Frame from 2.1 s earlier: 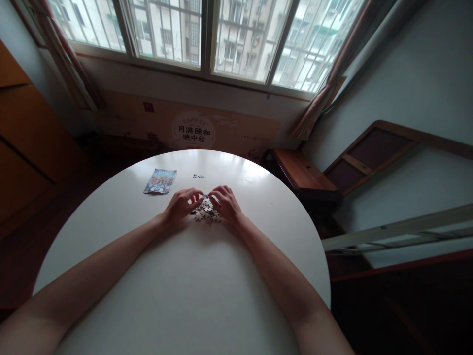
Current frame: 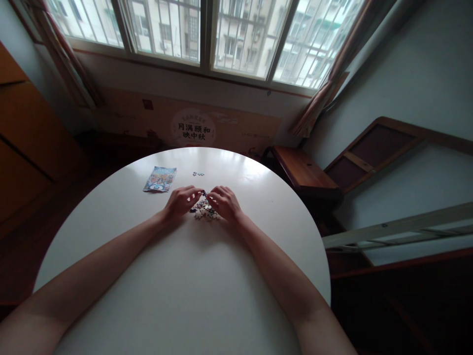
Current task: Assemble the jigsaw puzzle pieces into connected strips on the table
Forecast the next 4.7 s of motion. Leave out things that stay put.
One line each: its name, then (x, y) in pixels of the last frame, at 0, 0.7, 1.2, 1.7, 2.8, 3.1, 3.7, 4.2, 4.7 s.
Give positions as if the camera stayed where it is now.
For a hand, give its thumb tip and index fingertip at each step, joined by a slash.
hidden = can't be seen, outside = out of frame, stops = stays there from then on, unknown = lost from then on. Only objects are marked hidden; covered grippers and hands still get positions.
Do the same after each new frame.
left hand: (201, 195)/(204, 193) (202, 196)/(205, 195) (202, 198)/(203, 197) (204, 202)/(205, 200) (205, 202)/(206, 199) (205, 203)/(206, 201) stops

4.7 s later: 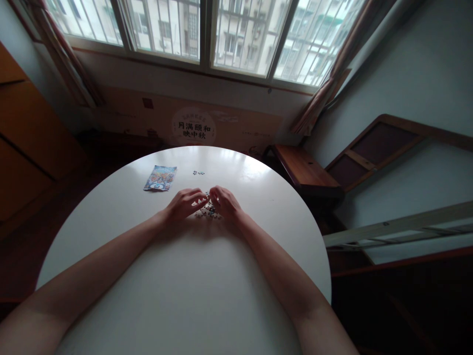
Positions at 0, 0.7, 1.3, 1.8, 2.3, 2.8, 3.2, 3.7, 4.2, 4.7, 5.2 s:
left hand: (206, 203)/(205, 202) (201, 192)/(200, 191) (204, 198)/(203, 198) stops
right hand: (211, 196)/(210, 197) (210, 194)/(207, 190) (208, 196)/(207, 193) (209, 195)/(209, 197) (209, 195)/(209, 197) (210, 195)/(206, 188) (210, 196)/(205, 192) (209, 197)/(205, 194) stops

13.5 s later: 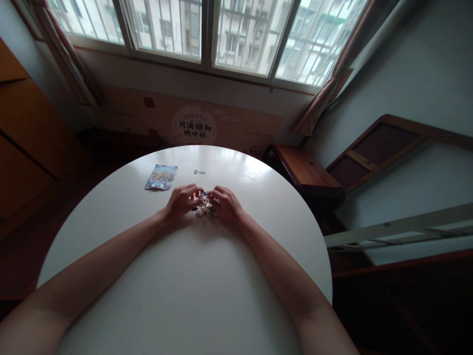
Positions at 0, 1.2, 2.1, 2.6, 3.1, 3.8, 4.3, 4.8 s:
small blue jigsaw piece section: (205, 192) (206, 190) (198, 189) (199, 187) (202, 183) (209, 175) stops
left hand: (202, 197)/(204, 194) (203, 194)/(207, 191) (195, 190)/(197, 189) (198, 192)/(201, 189) (202, 189)/(203, 186) (211, 184)/(209, 176) stops
right hand: (208, 198)/(208, 199) (210, 195)/(209, 196) (212, 193)/(211, 195) (213, 193)/(210, 194) (213, 192)/(209, 192) stops

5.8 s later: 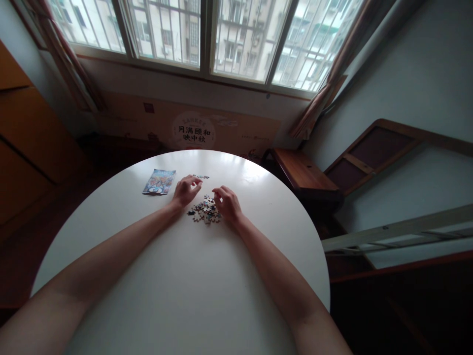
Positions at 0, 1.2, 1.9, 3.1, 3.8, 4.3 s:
left hand: (201, 183)/(202, 184) (203, 209)/(203, 204) (203, 204)/(202, 199) stops
right hand: (216, 194)/(211, 193) (212, 197)/(209, 198) (208, 202)/(204, 200) (204, 204)/(203, 200) stops

